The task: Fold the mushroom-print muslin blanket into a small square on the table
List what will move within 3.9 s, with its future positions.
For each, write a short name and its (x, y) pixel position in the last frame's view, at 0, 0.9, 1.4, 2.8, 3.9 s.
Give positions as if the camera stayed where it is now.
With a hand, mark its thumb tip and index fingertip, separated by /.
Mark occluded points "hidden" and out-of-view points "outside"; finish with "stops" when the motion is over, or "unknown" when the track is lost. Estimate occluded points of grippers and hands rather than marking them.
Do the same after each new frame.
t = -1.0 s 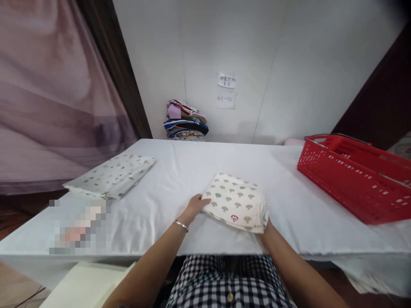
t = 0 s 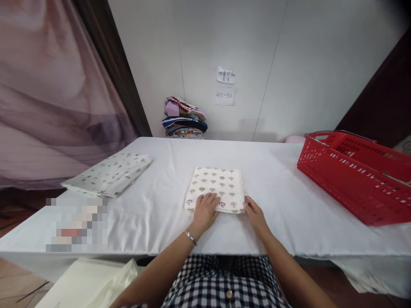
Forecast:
mushroom-print muslin blanket: (216, 187) (197, 187) (225, 194) (221, 184) (220, 186)
left hand: (218, 211)/(222, 199) (161, 191)/(161, 187) (195, 212)/(200, 221) (209, 128)/(208, 117) (232, 202)/(235, 199)

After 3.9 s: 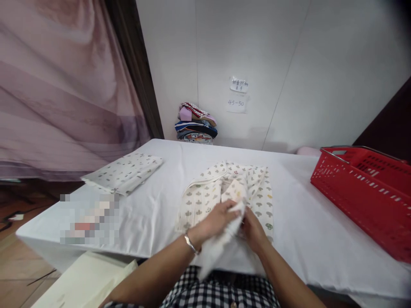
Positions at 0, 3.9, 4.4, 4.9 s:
mushroom-print muslin blanket: (228, 195) (247, 120) (232, 193) (228, 197)
left hand: (240, 215)/(243, 211) (168, 121)/(171, 122) (164, 193)/(162, 191) (165, 200)/(158, 203)
right hand: (242, 209)/(234, 207) (326, 147)/(329, 161) unknown

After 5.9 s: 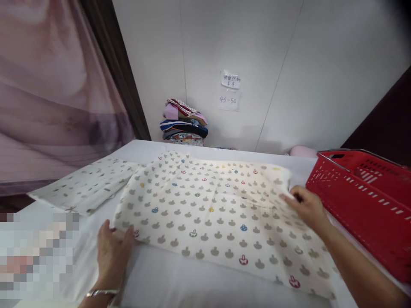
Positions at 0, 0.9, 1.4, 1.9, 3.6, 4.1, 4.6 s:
mushroom-print muslin blanket: (215, 216) (217, 219) (230, 229) (214, 263) (216, 236) (200, 234) (170, 245)
right hand: (283, 197)/(292, 201) (213, 244)/(216, 240) unknown

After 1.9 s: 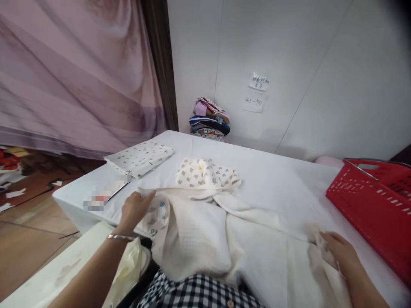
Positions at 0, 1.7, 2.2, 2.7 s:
mushroom-print muslin blanket: (228, 229) (232, 207) (222, 199) (201, 199)
left hand: (155, 191)/(146, 200) (216, 173)/(213, 174) (236, 228)/(238, 225) (168, 148)/(170, 152)
right hand: (320, 229)/(321, 234) (264, 234)/(259, 228) (242, 219)/(235, 232) (263, 214)/(268, 201)

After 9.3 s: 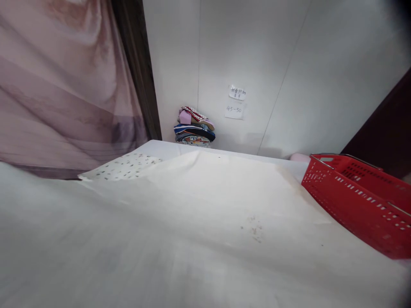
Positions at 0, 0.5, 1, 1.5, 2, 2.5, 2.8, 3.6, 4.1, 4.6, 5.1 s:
mushroom-print muslin blanket: hidden (233, 198) (223, 181) (223, 181) (222, 179) (220, 205) (216, 201) (233, 194) (225, 195) (218, 195) (213, 199)

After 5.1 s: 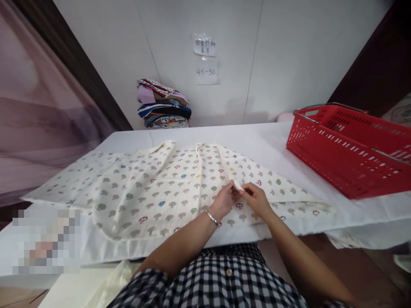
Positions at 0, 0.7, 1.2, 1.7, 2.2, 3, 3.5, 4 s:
left hand: (235, 181)/(237, 185) (236, 199)/(235, 198) (237, 198)/(237, 203) (227, 178)/(226, 167) (210, 178)/(214, 176) (194, 169)/(197, 169) (203, 162)/(203, 163) (193, 158)/(189, 162)
right hand: (242, 190)/(241, 192) (239, 200)/(234, 200) (241, 206)/(236, 202) (289, 192)/(286, 177) (296, 198)/(292, 181) (327, 201)/(325, 197) (337, 228)/(330, 220) (350, 148)/(344, 154)

